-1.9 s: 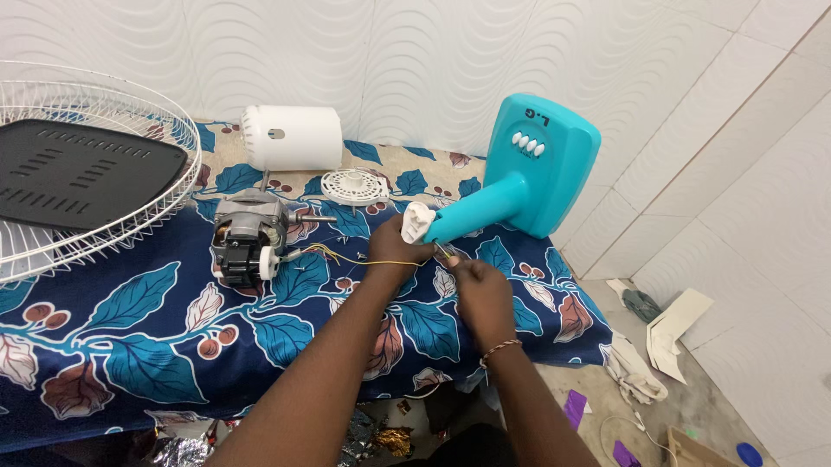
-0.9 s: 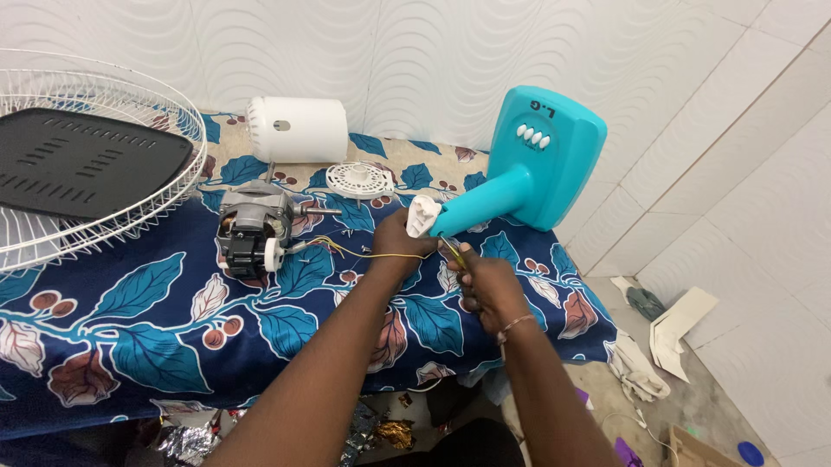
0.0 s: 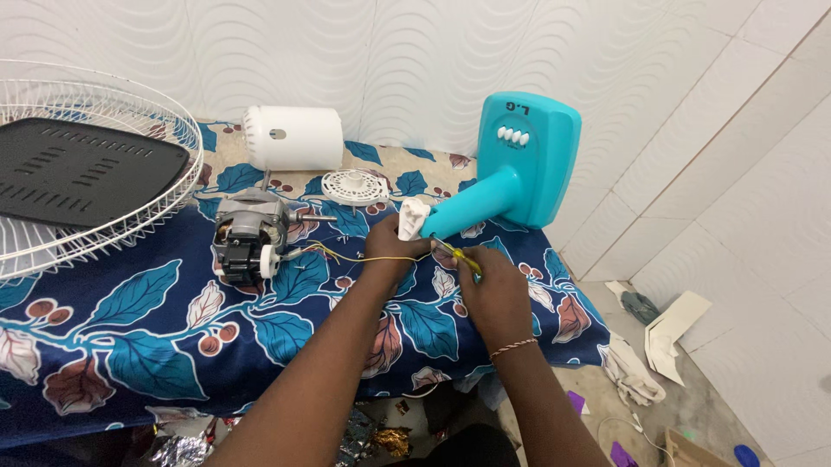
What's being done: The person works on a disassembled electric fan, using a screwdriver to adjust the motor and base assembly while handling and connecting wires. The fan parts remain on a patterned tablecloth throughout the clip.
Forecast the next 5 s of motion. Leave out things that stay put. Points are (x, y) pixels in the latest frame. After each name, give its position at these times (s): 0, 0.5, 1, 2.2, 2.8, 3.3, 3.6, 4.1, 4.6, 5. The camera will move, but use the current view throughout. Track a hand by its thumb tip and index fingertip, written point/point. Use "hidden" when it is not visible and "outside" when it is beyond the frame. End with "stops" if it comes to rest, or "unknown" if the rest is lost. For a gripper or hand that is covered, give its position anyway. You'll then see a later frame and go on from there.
turquoise fan base with neck: (509, 184) (503, 185) (510, 184) (560, 221) stops
yellow-handled screwdriver: (465, 261) (458, 261) (451, 255) (474, 268) (474, 268) (469, 270) (466, 283) (468, 274) (485, 280) (503, 286)
left hand: (434, 247)/(422, 226) (432, 244)/(419, 229) (433, 245)/(418, 224) (442, 240)/(433, 208) (444, 240)/(437, 219) (430, 236)/(418, 212) (427, 231)/(418, 214) (428, 239)/(415, 219) (437, 252)/(411, 225) (420, 291)/(421, 289)
right hand: (460, 261)/(466, 252) (449, 254)/(462, 265) (460, 252)/(459, 268) (463, 267)/(467, 262) (462, 269)/(471, 261) (460, 270)/(474, 264) (458, 286)/(476, 282) (454, 275)/(489, 247) (447, 248)/(453, 208) (450, 242)/(453, 204)

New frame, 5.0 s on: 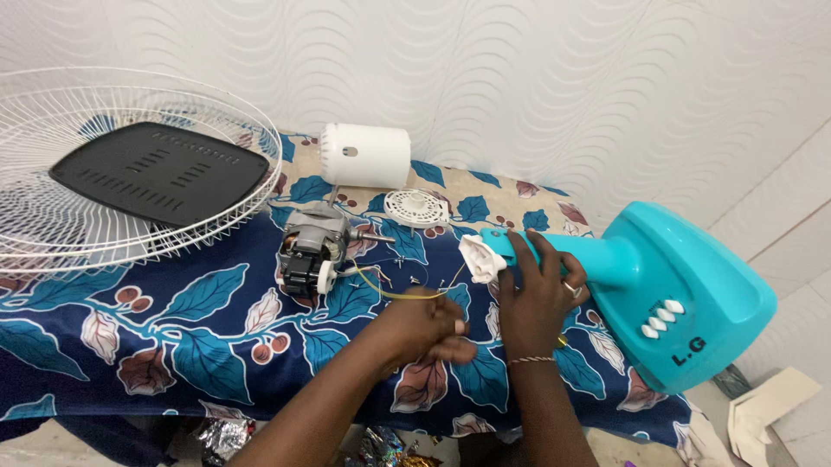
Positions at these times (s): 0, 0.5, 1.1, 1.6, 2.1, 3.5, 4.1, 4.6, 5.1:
turquoise fan base with neck: (628, 267) (616, 263) (613, 260) (615, 261) (609, 256) stops
metal fan motor: (313, 248) (324, 242) (324, 233) (327, 214) (307, 253) (355, 239) (383, 255) (387, 253) (392, 255)
thin coloured motor wires: (390, 294) (382, 302) (382, 302) (397, 287) (395, 296) (421, 305) (423, 303) (430, 304) (434, 305)
left hand: (463, 322)/(465, 319) (325, 229)/(316, 223) (342, 252)/(311, 204) (355, 242)/(297, 178) (320, 293)/(297, 202) (368, 280)/(336, 210) (389, 289)/(366, 223) (397, 295)/(371, 227) (401, 294)/(375, 231)
right hand: (501, 275)/(509, 238) (487, 277)/(496, 236) (487, 276)/(493, 238) (490, 276)/(494, 238) (487, 274)/(492, 235) stops

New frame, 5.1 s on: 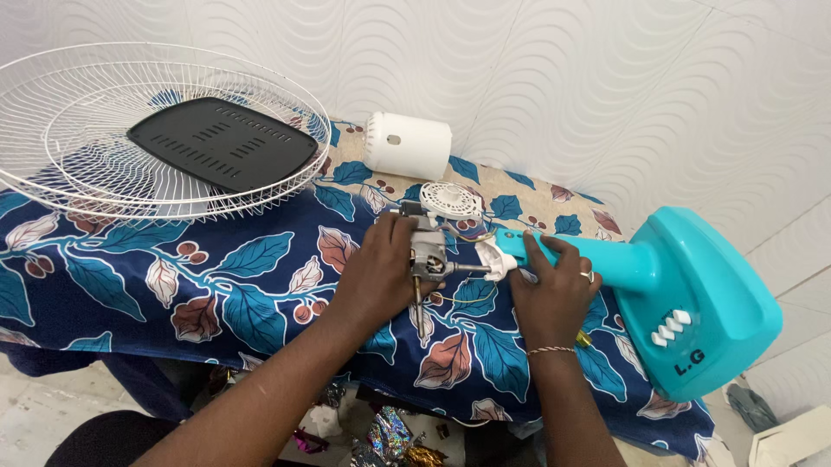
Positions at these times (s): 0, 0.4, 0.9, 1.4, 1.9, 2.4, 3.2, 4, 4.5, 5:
thin coloured motor wires: (465, 301) (464, 301) (462, 302) (457, 299) (461, 299) (465, 298) (471, 226) stops
right hand: (517, 272)/(526, 238) (511, 272)/(523, 237) (513, 269)/(520, 239) (489, 283)/(496, 252) (472, 288)/(482, 258) (555, 265)/(546, 261) (496, 245)/(497, 245) (523, 186)/(513, 190) (574, 175)/(567, 173) (600, 182)/(589, 167)

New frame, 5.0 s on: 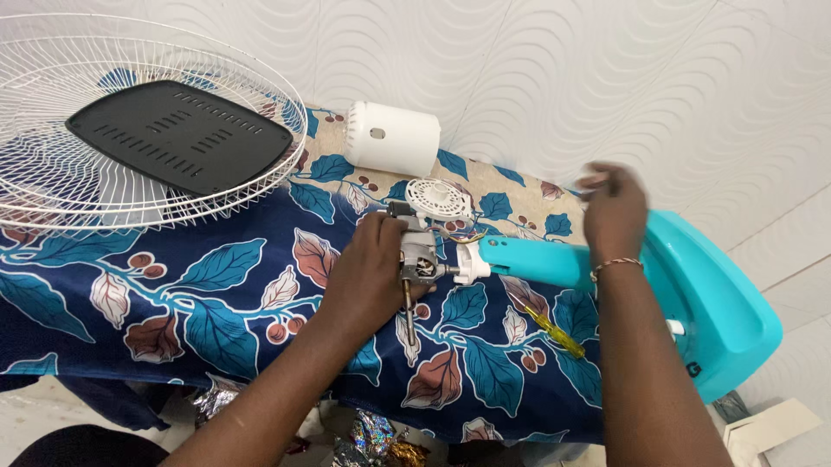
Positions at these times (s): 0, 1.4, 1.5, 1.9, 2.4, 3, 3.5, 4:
turquoise fan base with neck: (656, 276) (609, 219) (606, 216) (585, 209) (581, 211) (566, 203) (555, 196) (559, 194)
thin coloured motor wires: (465, 236) (475, 205) (474, 206) (474, 204) (471, 210) (470, 221) (475, 215) (479, 213)
left hand: (423, 291)/(403, 228) (485, 191)/(484, 191) (480, 197)/(482, 197) (471, 211)/(481, 208) (463, 204)/(465, 210) (473, 215)/(482, 213) (474, 221)/(485, 193) (485, 206)/(483, 179)
right hand: (599, 184)/(588, 167) (499, 246)/(517, 224) (498, 262)/(518, 227) (497, 269)/(517, 227) (498, 273)/(521, 232) (498, 270)/(520, 228) (512, 248)/(514, 226) (480, 223)/(475, 222)

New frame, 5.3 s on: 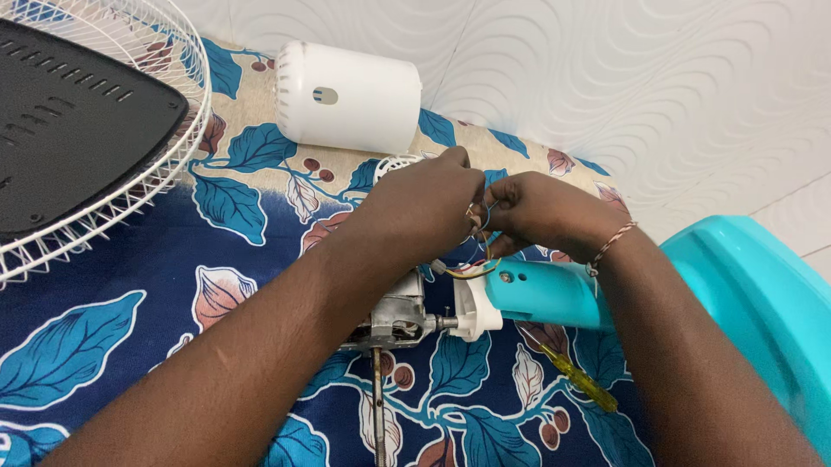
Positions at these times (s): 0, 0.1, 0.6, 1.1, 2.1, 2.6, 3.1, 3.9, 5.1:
turquoise fan base with neck: (714, 301) (714, 301) (714, 301) (714, 301) (714, 301) (714, 301) (714, 301) (717, 329) (757, 293)
thin coloured motor wires: (480, 233) (481, 235) (478, 244) (479, 251) (478, 258) (481, 263) (472, 276) (487, 291) (488, 291)
left hand: (475, 223)/(465, 205) (470, 227)/(464, 205) (471, 230)/(442, 216) (456, 230)/(468, 185) (487, 252)/(476, 233) (465, 254)/(470, 250) (463, 249)/(479, 236) (465, 276)/(456, 260) (481, 280)/(501, 265)
right hand: (473, 219)/(471, 224) (474, 220)/(469, 224) (483, 248)/(469, 252) (485, 256)/(485, 261) (484, 253)/(488, 260) (500, 255)/(497, 253) (513, 253)/(492, 235) (512, 353)/(513, 244) (515, 324)/(557, 312)

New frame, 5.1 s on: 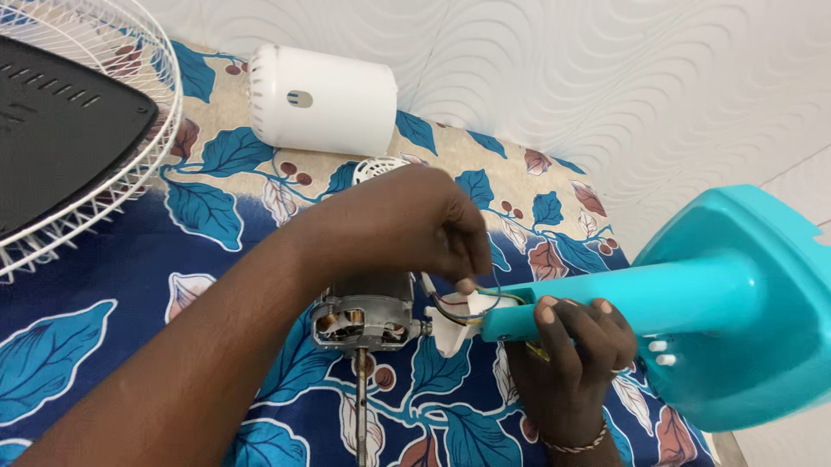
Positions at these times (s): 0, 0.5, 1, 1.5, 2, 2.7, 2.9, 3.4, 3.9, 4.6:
turquoise fan base with neck: (727, 293) (727, 299) (723, 295) (718, 299) (719, 297) (718, 297) (716, 294) (713, 290) (721, 299) (711, 283)
thin coloured motor wires: (473, 296) (481, 270) (467, 280) (475, 283) (473, 307) (479, 298) (491, 302) (487, 287) (486, 289) (497, 276)
left hand: (464, 285)/(485, 270) (499, 306)/(513, 247) (458, 277)/(479, 249) (481, 264)/(485, 255) (485, 295)/(477, 277) (495, 274)/(492, 271) (506, 275)/(514, 249) (487, 260)/(498, 243) (481, 263)/(499, 250) (500, 271)/(517, 253)
right hand: (503, 327)/(542, 315) (498, 321)/(524, 302) (496, 327)/(517, 310) (488, 320)/(526, 297) (486, 322)/(520, 296) (493, 318)/(523, 292) (495, 321)/(513, 295) (494, 322)/(513, 308) (499, 316)/(514, 297) (495, 333)/(510, 306)

